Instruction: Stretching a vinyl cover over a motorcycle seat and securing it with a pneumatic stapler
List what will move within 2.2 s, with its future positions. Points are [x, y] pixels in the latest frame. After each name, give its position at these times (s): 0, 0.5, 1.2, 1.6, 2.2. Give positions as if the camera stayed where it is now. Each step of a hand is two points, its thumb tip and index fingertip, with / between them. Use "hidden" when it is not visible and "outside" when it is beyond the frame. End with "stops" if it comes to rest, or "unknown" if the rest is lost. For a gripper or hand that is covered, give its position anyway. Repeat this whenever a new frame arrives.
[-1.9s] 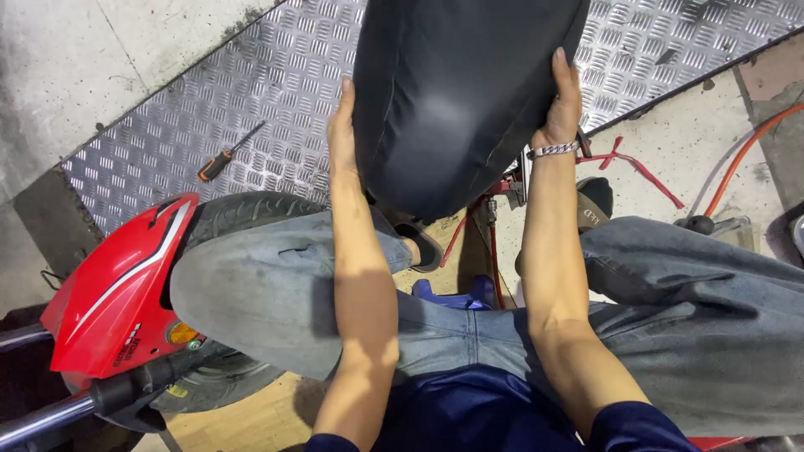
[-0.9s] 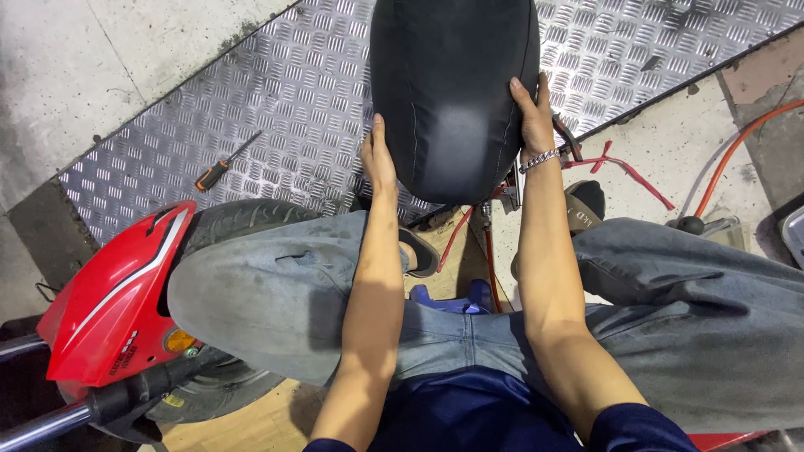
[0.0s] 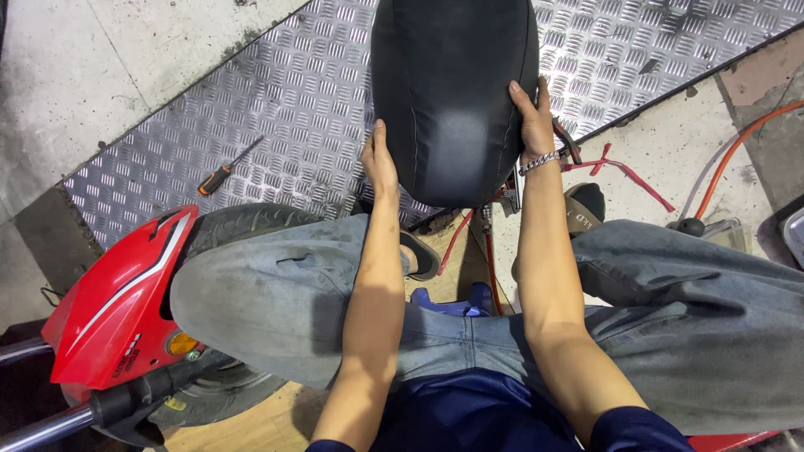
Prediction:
motorcycle seat with black vinyl cover: [454, 90] [444, 88] [431, 67] [441, 52] [455, 88]
left hand: [379, 123]/[380, 124] [395, 95]/[379, 117] [355, 86]/[328, 44] [382, 46]/[326, 1] [386, 101]/[347, 54]
right hand: [511, 84]/[540, 78] [494, 96]/[520, 102] [399, 132]/[407, 116] unknown

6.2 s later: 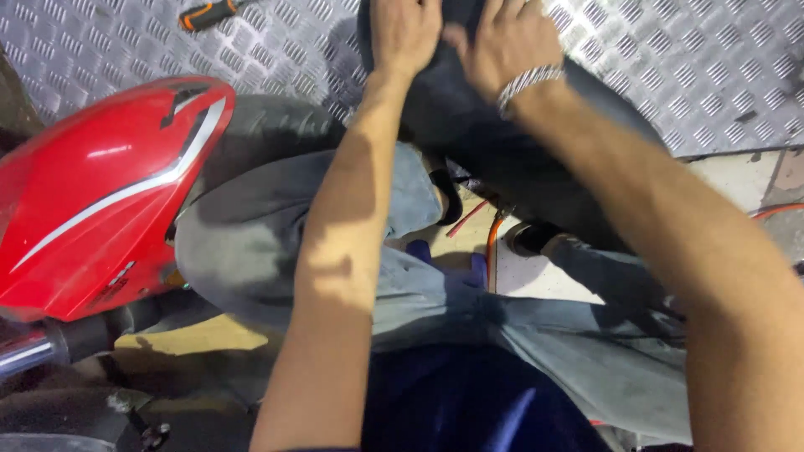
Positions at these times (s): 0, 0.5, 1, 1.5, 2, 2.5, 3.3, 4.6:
motorcycle seat with black vinyl cover: [515, 132] [536, 106] [553, 87] [582, 13] [556, 36] [519, 71] [543, 71] [517, 101]

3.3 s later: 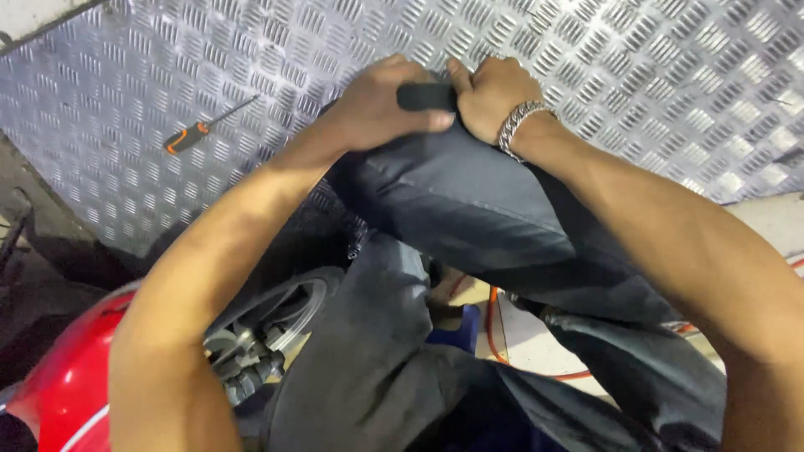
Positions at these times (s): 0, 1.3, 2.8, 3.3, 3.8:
motorcycle seat with black vinyl cover: [490, 207] [455, 259] [431, 252] [438, 255] [444, 258]
left hand: [447, 128]/[430, 99] [385, 220]/[369, 170] [381, 168]/[336, 133] unknown
right hand: [445, 62]/[481, 116] [432, 166]/[451, 173] unknown

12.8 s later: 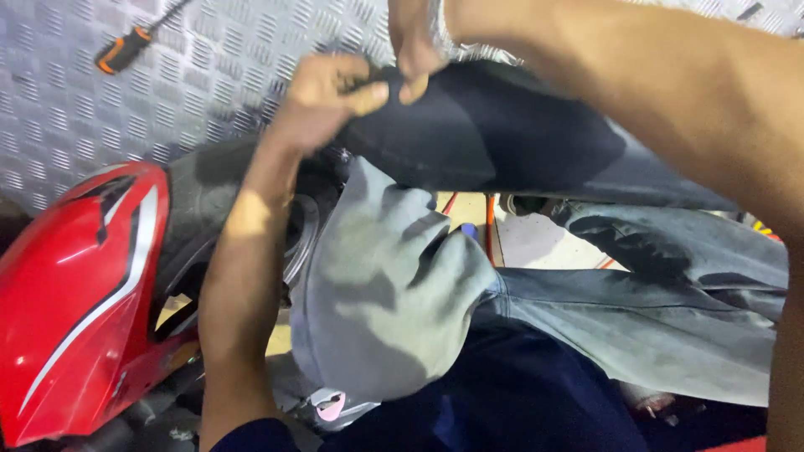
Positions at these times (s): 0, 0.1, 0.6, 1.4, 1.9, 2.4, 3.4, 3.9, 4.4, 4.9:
motorcycle seat with black vinyl cover: [521, 132] [518, 140] outside outside outside outside outside outside outside outside
red pneumatic stapler: hidden hidden [504, 151] [513, 104] [541, 93] [497, 51] [477, 23] [529, 55] [508, 80] [508, 80]
left hand: [388, 87]/[367, 93] [385, 107]/[365, 109] [364, 42]/[350, 24] [423, 31]/[430, 21] [435, 43]/[443, 31] [440, 58]/[447, 40] [442, 44]/[439, 58] [436, 32]/[434, 18] outside [311, 80]/[314, 84]

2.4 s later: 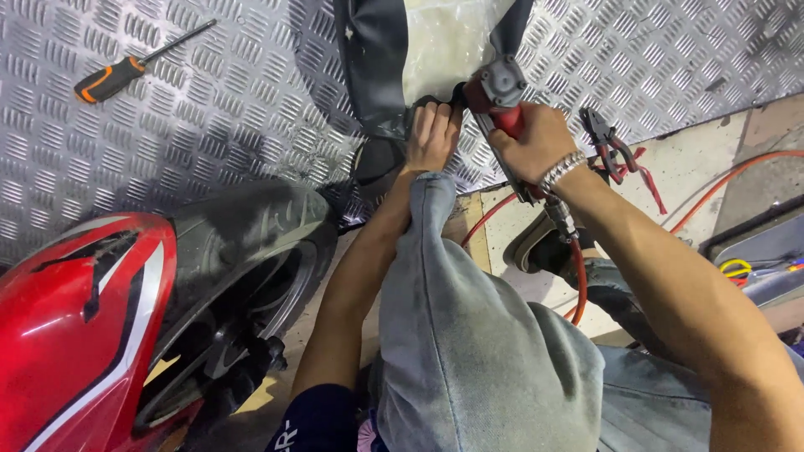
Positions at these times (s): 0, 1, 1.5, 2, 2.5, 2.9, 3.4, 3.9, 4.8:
motorcycle seat with black vinyl cover: [430, 53] [425, 57] [418, 28] [457, 1] [394, 4] [388, 9] [378, 3] outside outside
red pneumatic stapler: [505, 116] [488, 89] [530, 119] [508, 140] stops
left hand: [453, 119]/[459, 103] [455, 106]/[450, 118] [458, 98]/[456, 85] [513, 75]/[501, 69] [351, 148]/[351, 151] [377, 134]/[369, 128] [388, 115]/[338, 106] outside/[244, 6] outside
right hand: [492, 138]/[504, 131] [482, 113]/[502, 113] [515, 146]/[545, 113] [469, 131]/[492, 111] [454, 89]/[412, 76] [496, 41]/[506, 22] [442, 113]/[486, 84] [435, 116]/[475, 86] [349, 180]/[324, 176]

